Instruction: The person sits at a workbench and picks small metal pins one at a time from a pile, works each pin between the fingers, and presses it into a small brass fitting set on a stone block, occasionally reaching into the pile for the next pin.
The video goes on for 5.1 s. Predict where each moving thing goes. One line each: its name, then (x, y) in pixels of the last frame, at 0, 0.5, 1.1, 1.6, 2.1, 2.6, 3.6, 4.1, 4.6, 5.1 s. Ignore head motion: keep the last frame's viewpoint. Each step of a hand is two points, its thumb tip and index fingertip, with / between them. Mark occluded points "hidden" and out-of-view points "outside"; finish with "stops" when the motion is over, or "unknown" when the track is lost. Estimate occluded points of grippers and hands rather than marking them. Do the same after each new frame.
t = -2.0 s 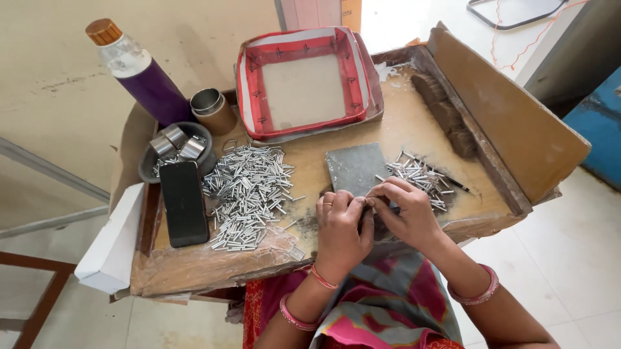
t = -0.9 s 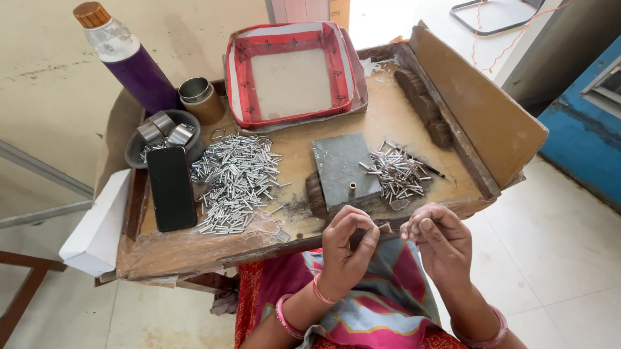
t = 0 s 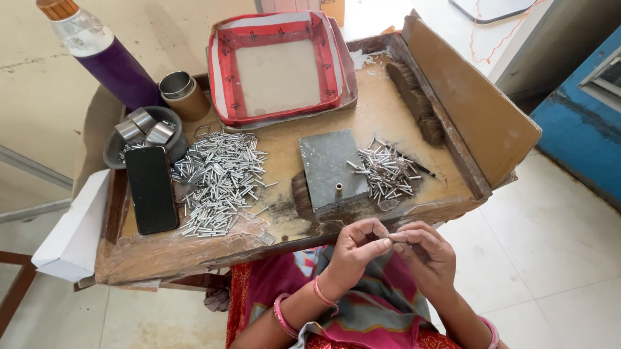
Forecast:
tuft of brown bristles: (394, 242) (391, 242) (384, 233) (391, 233) (395, 234) (347, 190) hidden hidden hidden hidden
left hand: (387, 242)/(386, 244) (384, 243)/(382, 245) (387, 250)/(379, 252) (374, 232)/(386, 233) (392, 237)/(393, 238) (346, 203)/(339, 191) (345, 205)/(340, 192) (345, 205)/(339, 192) stops
right hand: (397, 244)/(395, 238) (394, 240)/(393, 237) (392, 237)/(393, 235) (399, 239)/(398, 234) (401, 237)/(401, 232) (357, 188)/(352, 183) (352, 203)/(347, 179) (353, 204)/(346, 183) stops

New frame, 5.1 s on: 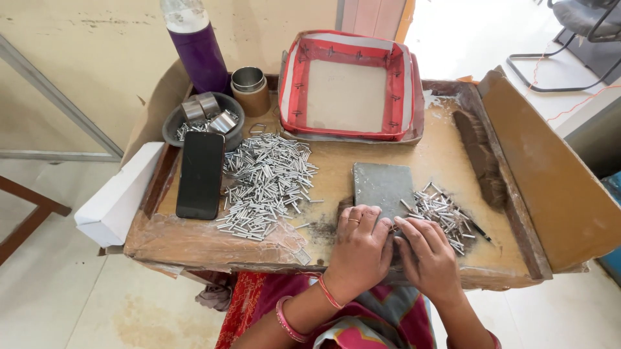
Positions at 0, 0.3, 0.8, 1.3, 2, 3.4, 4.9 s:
right hand: (400, 238)/(399, 219) (401, 237)/(401, 221) (404, 237)/(403, 223) (404, 238)/(404, 227) (405, 238)/(406, 228) (404, 241)/(403, 222) (401, 253)/(403, 232)

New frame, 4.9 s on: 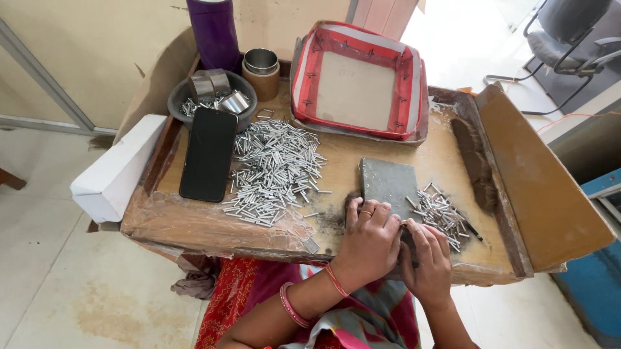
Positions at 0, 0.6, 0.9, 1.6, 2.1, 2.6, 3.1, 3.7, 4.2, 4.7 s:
small brass fitting: (404, 224) (405, 223) (407, 225) (410, 227) (410, 229) (409, 229) (409, 229) (411, 229) (414, 234) (414, 227)
left hand: (400, 233)/(396, 222) (399, 236)/(399, 218) (401, 235)/(401, 216) (408, 234)/(404, 219) (407, 236)/(403, 220) (405, 235)/(402, 220) (403, 237)/(403, 218) (404, 236)/(403, 218) (408, 236)/(409, 220) (414, 231)/(409, 218)
right hand: (405, 243)/(412, 222) (408, 238)/(412, 223) (410, 236)/(414, 223) (414, 239)/(419, 225) (412, 241)/(419, 225) (412, 241)/(415, 225) (411, 240)/(416, 225) (414, 238)/(417, 225) (418, 240)/(421, 229) (418, 246)/(433, 223)

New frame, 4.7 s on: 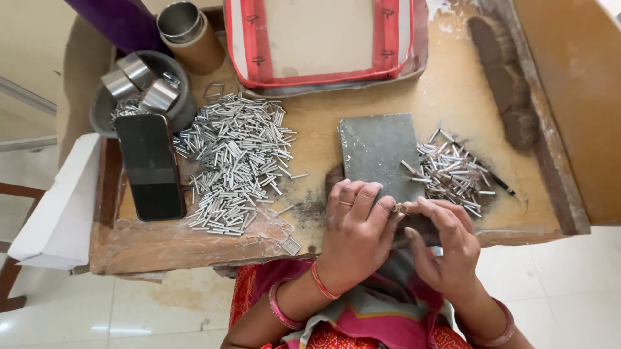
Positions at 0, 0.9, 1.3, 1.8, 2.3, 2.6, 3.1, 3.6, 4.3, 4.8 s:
tuft of brown bristles: (401, 207) (393, 207) (408, 241) (410, 251) (412, 251) (416, 249) (416, 252) (421, 258) stops
left hand: (398, 216)/(390, 201) (391, 218)/(385, 203) (412, 264)/(404, 242) (398, 248)/(393, 248) (402, 244)/(396, 244) (405, 251)/(400, 249) (411, 258)/(407, 253) (418, 256)/(415, 251) (423, 260)/(417, 257) (420, 264)/(418, 257)
right hand: (410, 225)/(423, 201) (404, 205)/(407, 199) (430, 230)/(425, 227) (455, 248)/(448, 246) (422, 257)/(433, 229) (415, 252)/(413, 244) (417, 253)/(414, 246) (410, 267)/(414, 264) (416, 271)/(419, 264) (415, 268)/(420, 262)

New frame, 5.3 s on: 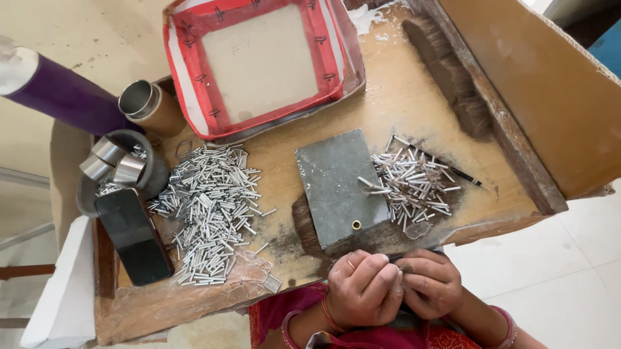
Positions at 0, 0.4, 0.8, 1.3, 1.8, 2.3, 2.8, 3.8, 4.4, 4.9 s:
tuft of brown bristles: (400, 269) (399, 263) (404, 259) (438, 261) (416, 250) (382, 208) hidden hidden (385, 231) (388, 263)
small brass fitting: (356, 226) (356, 226) (356, 226) (356, 226) (356, 226) (380, 212) (375, 210) (367, 211) stops
left hand: (399, 275)/(393, 270) (405, 266)/(399, 258) (403, 258)/(399, 252) (427, 259)/(423, 260) (408, 253)/(403, 243) (382, 219)/(373, 208) (377, 218)/(368, 205) (373, 217)/(358, 209) (373, 243)/(365, 232) (381, 271)/(376, 265)
right hand: (402, 281)/(401, 275) (407, 280)/(403, 276) (405, 281)/(401, 277) (440, 277)/(444, 248) (426, 247)/(431, 241) (393, 209)/(386, 200) (390, 218)/(377, 194) (386, 221)/(370, 199) (402, 218)/(396, 215) (404, 262)/(397, 256)

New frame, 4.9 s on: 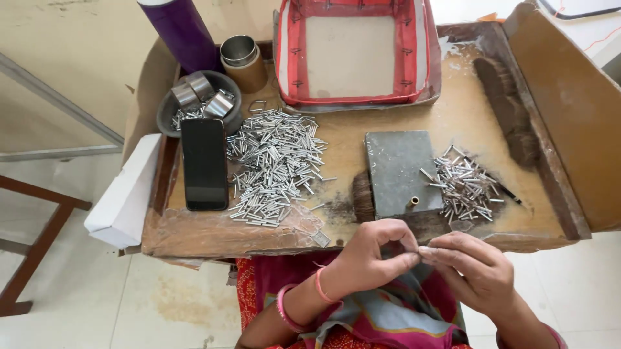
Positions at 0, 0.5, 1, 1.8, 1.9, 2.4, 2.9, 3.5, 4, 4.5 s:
small silver metal pin: (316, 207) hidden hidden (435, 250) (436, 252) (436, 251) (436, 253) (437, 257) (436, 259) hidden
tuft of brown bristles: (420, 254) (431, 237) (432, 244) (443, 253) (444, 254) (443, 253) hidden hidden hidden hidden
left hand: (414, 258)/(410, 252) (351, 224)/(360, 211) (422, 245)/(434, 235) (430, 256)/(423, 249) (432, 257)/(425, 251) (433, 253)/(426, 251) (433, 261)/(425, 254) (437, 261)/(422, 253) (436, 260)/(420, 259) (398, 226)/(390, 193)
right hand: (432, 258)/(429, 249) (433, 238)/(437, 233) (442, 240)/(436, 243) (455, 258)/(453, 253) (455, 257)/(452, 251) (445, 256)/(448, 245) (443, 257)/(445, 247) (441, 259)/(448, 250) (436, 260)/(443, 255) (455, 200)/(456, 195)

